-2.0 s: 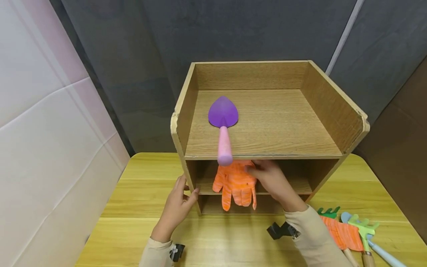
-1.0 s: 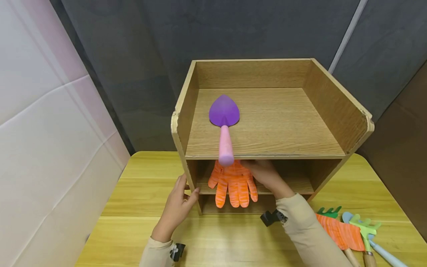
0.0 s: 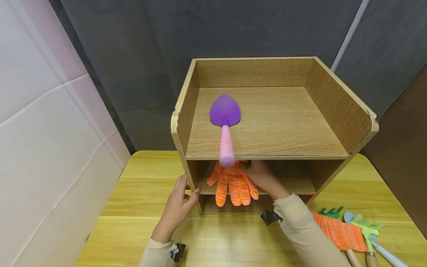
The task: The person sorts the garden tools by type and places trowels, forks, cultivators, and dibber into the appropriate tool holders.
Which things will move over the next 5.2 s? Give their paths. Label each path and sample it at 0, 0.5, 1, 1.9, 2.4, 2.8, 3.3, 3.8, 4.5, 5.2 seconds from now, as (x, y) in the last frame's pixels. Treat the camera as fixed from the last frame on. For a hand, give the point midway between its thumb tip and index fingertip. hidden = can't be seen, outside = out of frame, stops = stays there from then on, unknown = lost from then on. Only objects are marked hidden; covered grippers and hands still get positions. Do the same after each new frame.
right hand: (230, 155) (229, 154) (232, 152) (242, 175) (268, 186) (295, 194) (317, 206) (320, 219) (320, 236) (325, 244)

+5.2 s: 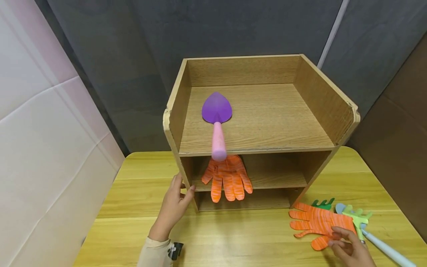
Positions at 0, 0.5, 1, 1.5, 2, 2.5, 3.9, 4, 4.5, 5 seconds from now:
orange knit glove: (320, 222) (320, 222) (320, 222) (320, 222) (321, 220) (322, 219) (324, 228) (324, 228) (327, 229) (329, 226)
right hand: (318, 234) (320, 238) (320, 238) (317, 233) (317, 227) (320, 229) (324, 228) (324, 228) (328, 227) (333, 228)

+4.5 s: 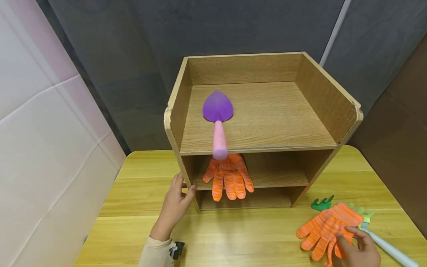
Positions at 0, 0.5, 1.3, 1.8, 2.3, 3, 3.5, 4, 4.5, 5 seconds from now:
orange knit glove: (330, 228) (332, 225) (326, 223) (318, 222) (306, 215) (295, 201) (290, 187) (281, 178) (277, 173) (273, 170)
right hand: (330, 226) (335, 226) (338, 234) (328, 234) (312, 221) (301, 196) (293, 180) (280, 168) (275, 159) (274, 156)

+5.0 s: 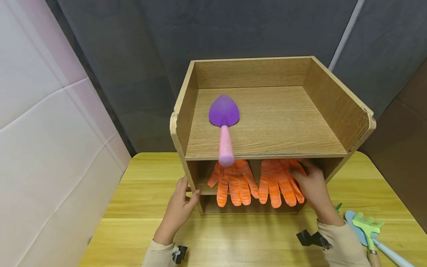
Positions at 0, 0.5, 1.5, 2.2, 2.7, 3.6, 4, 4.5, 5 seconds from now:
right hand: (280, 161) (277, 162) (275, 175) (291, 189) (311, 195) (326, 206) (328, 217) (328, 221) (328, 224)

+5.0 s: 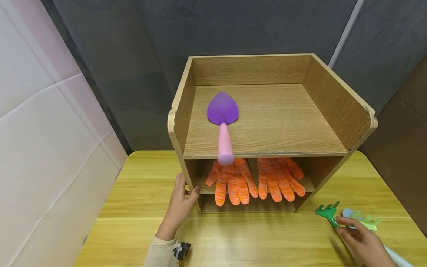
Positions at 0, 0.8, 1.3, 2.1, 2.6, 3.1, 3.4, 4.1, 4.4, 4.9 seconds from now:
dark green hand rake with wooden handle: (338, 228) (337, 228) (337, 228) (337, 229) (337, 228) (332, 226) (329, 228) (318, 242) (311, 246) (299, 238)
right hand: (326, 222) (323, 225) (323, 224) (321, 223) (321, 223) (317, 222) (316, 224) (302, 240) (295, 243) (282, 233)

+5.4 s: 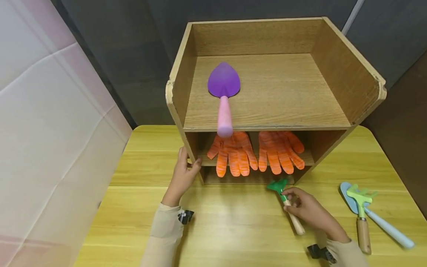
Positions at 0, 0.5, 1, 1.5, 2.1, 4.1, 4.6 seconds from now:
dark green hand rake with wooden handle: (287, 203) (275, 196) (265, 191) (254, 185) (245, 186) hidden (226, 185)
right hand: (272, 199) (262, 192) (251, 186) (241, 178) (233, 175) unknown

